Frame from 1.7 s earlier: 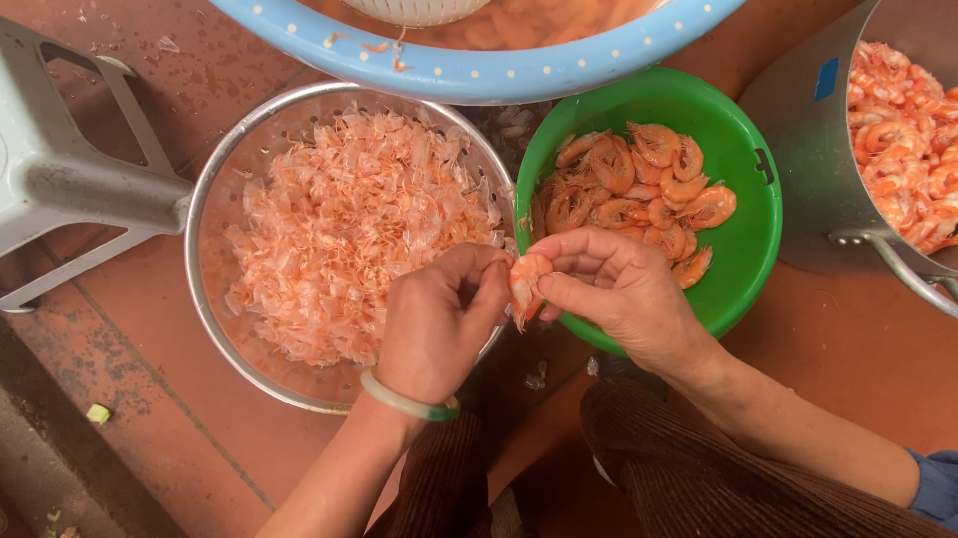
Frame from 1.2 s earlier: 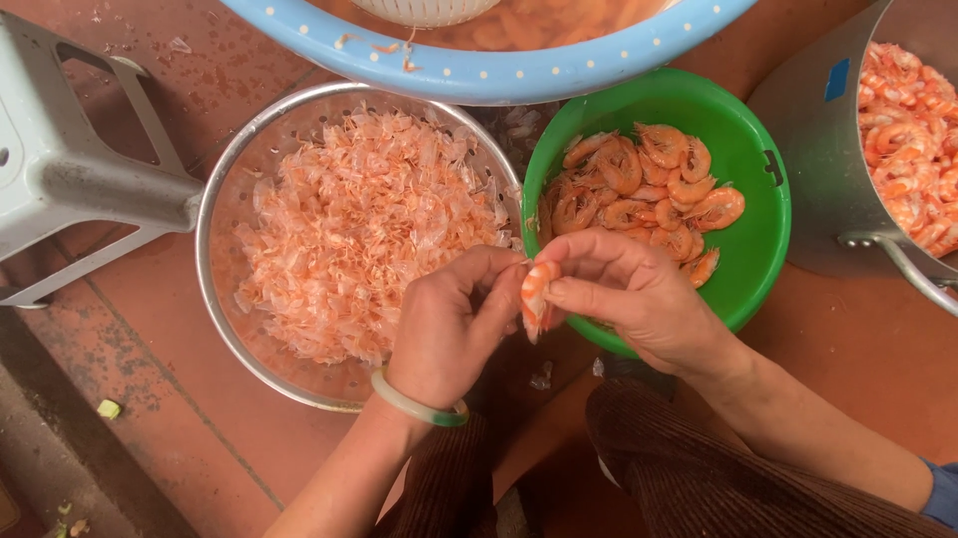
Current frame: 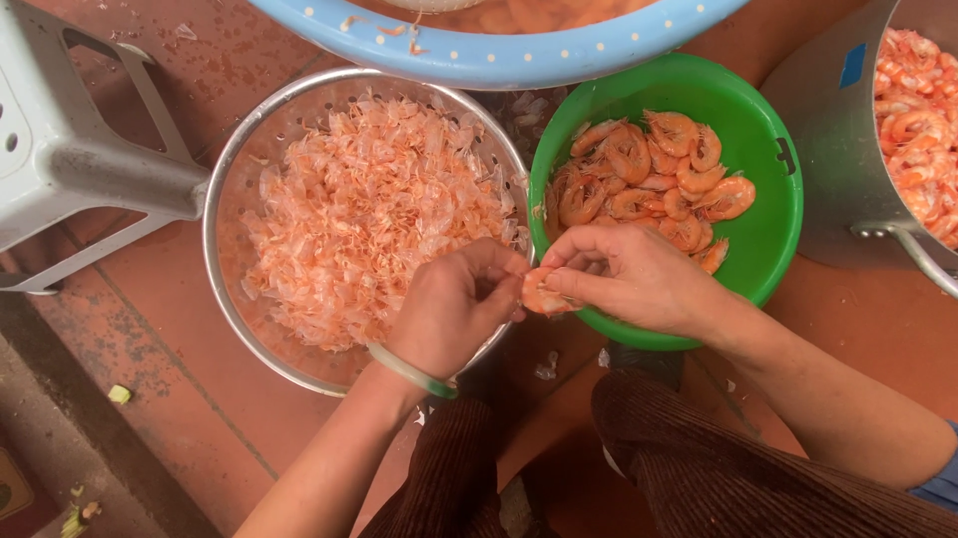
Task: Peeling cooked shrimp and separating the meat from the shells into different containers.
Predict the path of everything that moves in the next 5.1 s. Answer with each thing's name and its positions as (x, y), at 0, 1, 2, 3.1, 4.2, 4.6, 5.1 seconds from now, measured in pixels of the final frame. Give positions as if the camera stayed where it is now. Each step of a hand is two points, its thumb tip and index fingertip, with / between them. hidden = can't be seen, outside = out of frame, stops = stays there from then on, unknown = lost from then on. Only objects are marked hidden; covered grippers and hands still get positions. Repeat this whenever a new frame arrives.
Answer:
cooked orange shrimp: (545, 293) (503, 261) (500, 281) hidden hidden hidden hidden
cooked orange shrimp: hidden hidden hidden hidden (582, 268) (566, 271) (556, 278)
left hand: (521, 287)/(532, 279) (519, 264)/(518, 258) (512, 286)/(512, 281) (329, 219)/(326, 229) (553, 286)/(560, 262) (545, 291)/(536, 291) (428, 236)/(412, 295)
right hand: (549, 280)/(539, 273) (536, 272)/(532, 267) (527, 285)/(517, 269) outside (604, 241)/(563, 241) (566, 281)/(551, 261) (577, 290)/(560, 264)

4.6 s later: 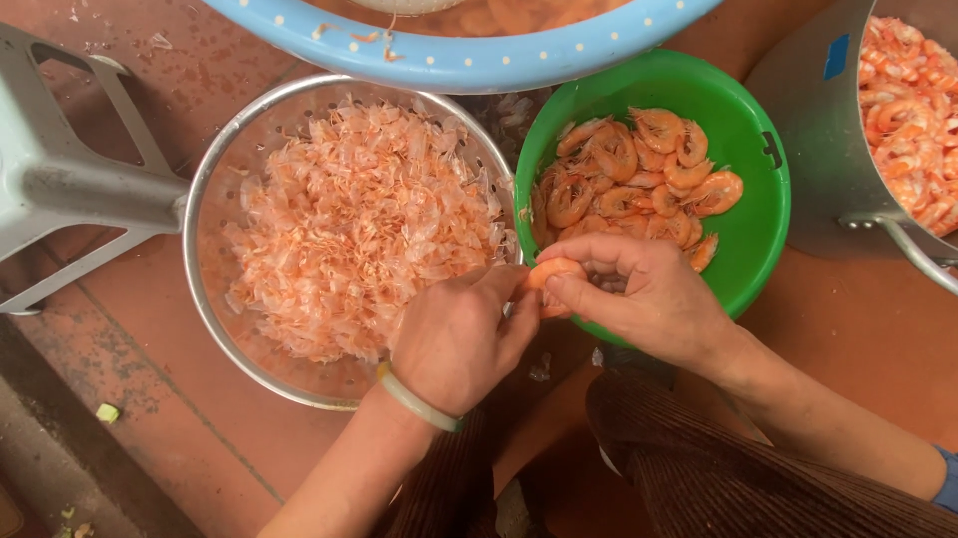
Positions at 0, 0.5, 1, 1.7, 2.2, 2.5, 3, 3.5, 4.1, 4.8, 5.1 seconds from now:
cooked orange shrimp: (554, 275) (542, 284) (534, 272) (516, 279) (495, 319) (527, 292) (524, 296) (501, 259) (492, 267) (494, 265) (511, 260)
left hand: (533, 295)/(524, 296) (413, 244)/(399, 304) (425, 238)/(429, 246) (494, 256)/(505, 252) (495, 279)/(494, 282) (510, 292)/(513, 282) (503, 268)/(515, 272) (456, 252)/(476, 239) (502, 277)/(493, 291) (507, 280)/(495, 303) (518, 282)/(495, 299)
right hand: (554, 285)/(538, 265) (564, 295)/(547, 270) (554, 282)/(535, 259) (530, 291)/(506, 254) (507, 314)/(472, 284) (534, 292)/(501, 227) (538, 285)/(512, 272) (529, 269)/(516, 261) (519, 267)/(511, 265) (533, 264)/(519, 256) (513, 253)/(505, 245)

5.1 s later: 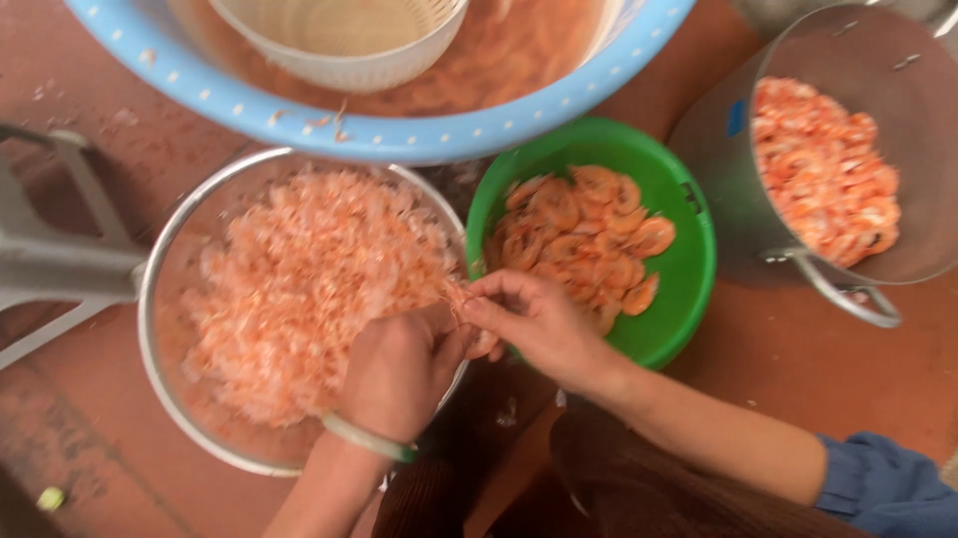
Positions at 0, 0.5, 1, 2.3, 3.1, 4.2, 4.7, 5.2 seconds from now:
cooked orange shrimp: (465, 311) (834, 157) hidden hidden hidden hidden hidden hidden
cooked orange shrimp: hidden hidden hidden (492, 313) (479, 327) (491, 348) (467, 357) (452, 302)
left hand: (473, 332)/(453, 349) (316, 290)/(316, 241) (439, 308)/(438, 294) (365, 312)/(372, 289) (458, 299)/(475, 299) (465, 332)/(480, 335) (466, 322)/(472, 331) (475, 305)/(475, 297)
right hand: (465, 305)/(460, 297) (833, 160)/(840, 148) (615, 229)/(603, 200) (517, 321)/(497, 295) (502, 340)/(478, 300) (504, 338)/(496, 339) (494, 344)/(479, 345) (485, 317)/(476, 316)

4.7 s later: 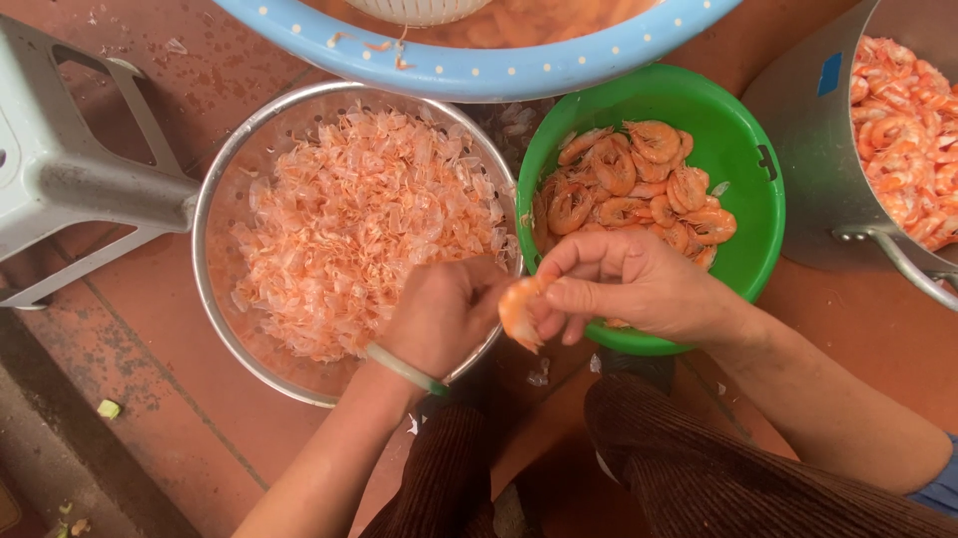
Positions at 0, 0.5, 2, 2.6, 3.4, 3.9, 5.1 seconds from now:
cooked orange shrimp: (518, 309) (505, 253) (539, 230) hidden hidden hidden hidden
left hand: (514, 276)/(518, 286) (531, 257)/(529, 250) (565, 291)/(561, 295) (432, 252)/(435, 220) (512, 258)/(511, 249) (520, 265)/(525, 263) (410, 251)/(424, 218)
right hand: (548, 298)/(531, 299) (537, 271)/(526, 271) (540, 247)/(531, 250) (777, 175)/(766, 169) (547, 278)/(535, 229) (546, 273)/(533, 245) (549, 280)/(530, 238)

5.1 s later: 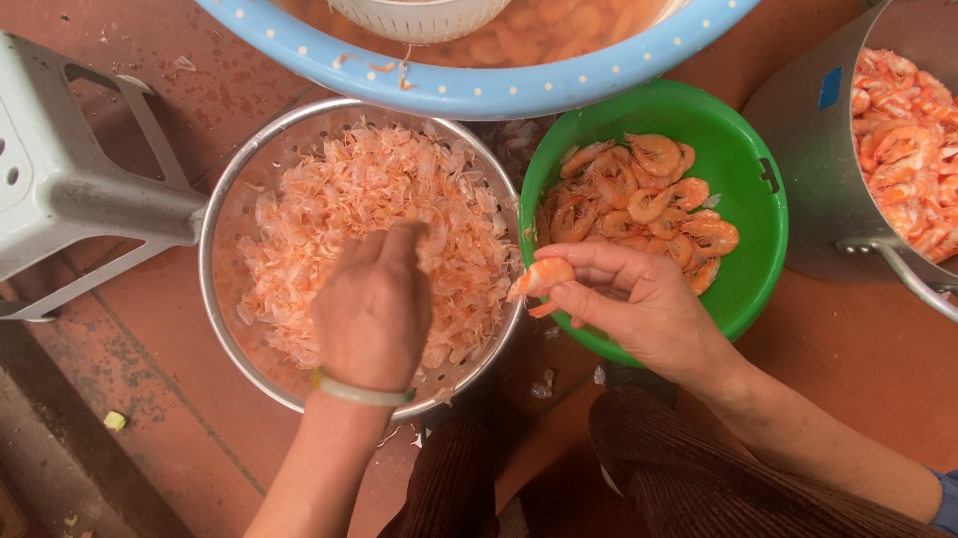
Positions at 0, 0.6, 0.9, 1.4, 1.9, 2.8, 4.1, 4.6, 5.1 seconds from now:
cooked orange shrimp: (543, 278) (532, 293) (523, 324) (552, 336) (513, 311) (513, 273) (540, 278) (562, 273) hidden
left hand: (412, 268)/(426, 236) (508, 270)/(519, 263) (484, 265)/(490, 261) (527, 309)/(527, 304) (515, 300)/(510, 283) (530, 283)/(522, 282) (481, 281)/(498, 241) (565, 310)/(562, 302) (401, 260)/(396, 195)
right hand: (550, 298)/(532, 257) (546, 303)/(526, 262) (533, 324)/(504, 289) (550, 311)/(514, 269) (532, 306)/(519, 309) (536, 282)/(529, 279) (566, 272)/(555, 262) (566, 266)/(561, 270) (790, 217)/(771, 190)

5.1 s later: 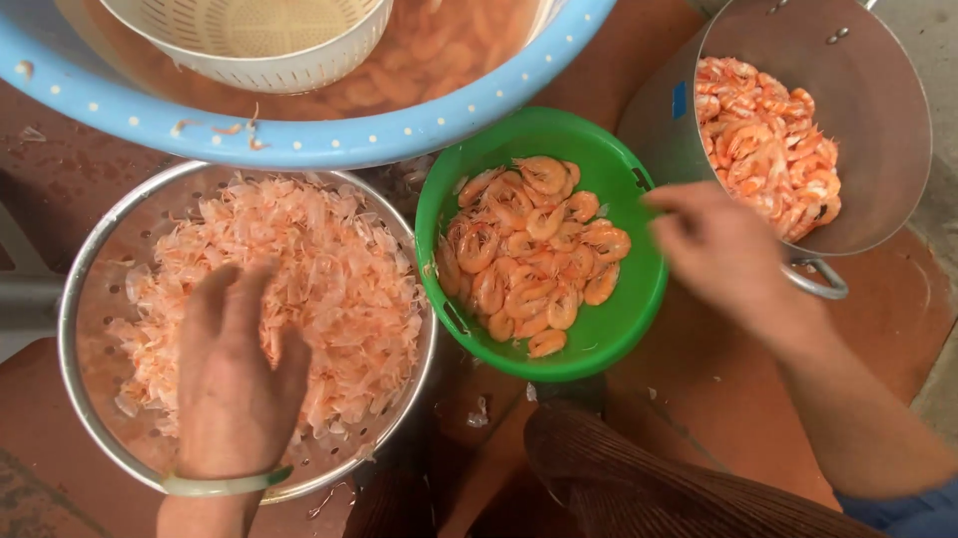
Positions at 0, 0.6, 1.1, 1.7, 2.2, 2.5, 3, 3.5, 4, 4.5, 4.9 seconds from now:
cooked orange shrimp: hidden (548, 268) (453, 325) (440, 346) (440, 319) (427, 324) (446, 352) (424, 354) (426, 342) (440, 362) (419, 370)
left hand: (290, 326)/(273, 259) (419, 322)/(418, 313) (406, 338)/(410, 342) (371, 373)/(371, 288) (316, 334)/(342, 300) (390, 313)/(396, 315) (442, 340)/(423, 350) (414, 336)/(408, 334) (297, 341)/(312, 273) (406, 339)/(408, 364) (431, 342)/(422, 325)
right hand: (667, 223)/(648, 199) (555, 281)/(552, 264) (465, 343)/(447, 314) (468, 348)/(455, 334) (450, 336)/(433, 287) (433, 333)/(415, 296) (440, 357)/(415, 287) (430, 344)/(417, 336) (438, 331)/(419, 312) (449, 347)/(418, 323) (439, 356)/(427, 354)

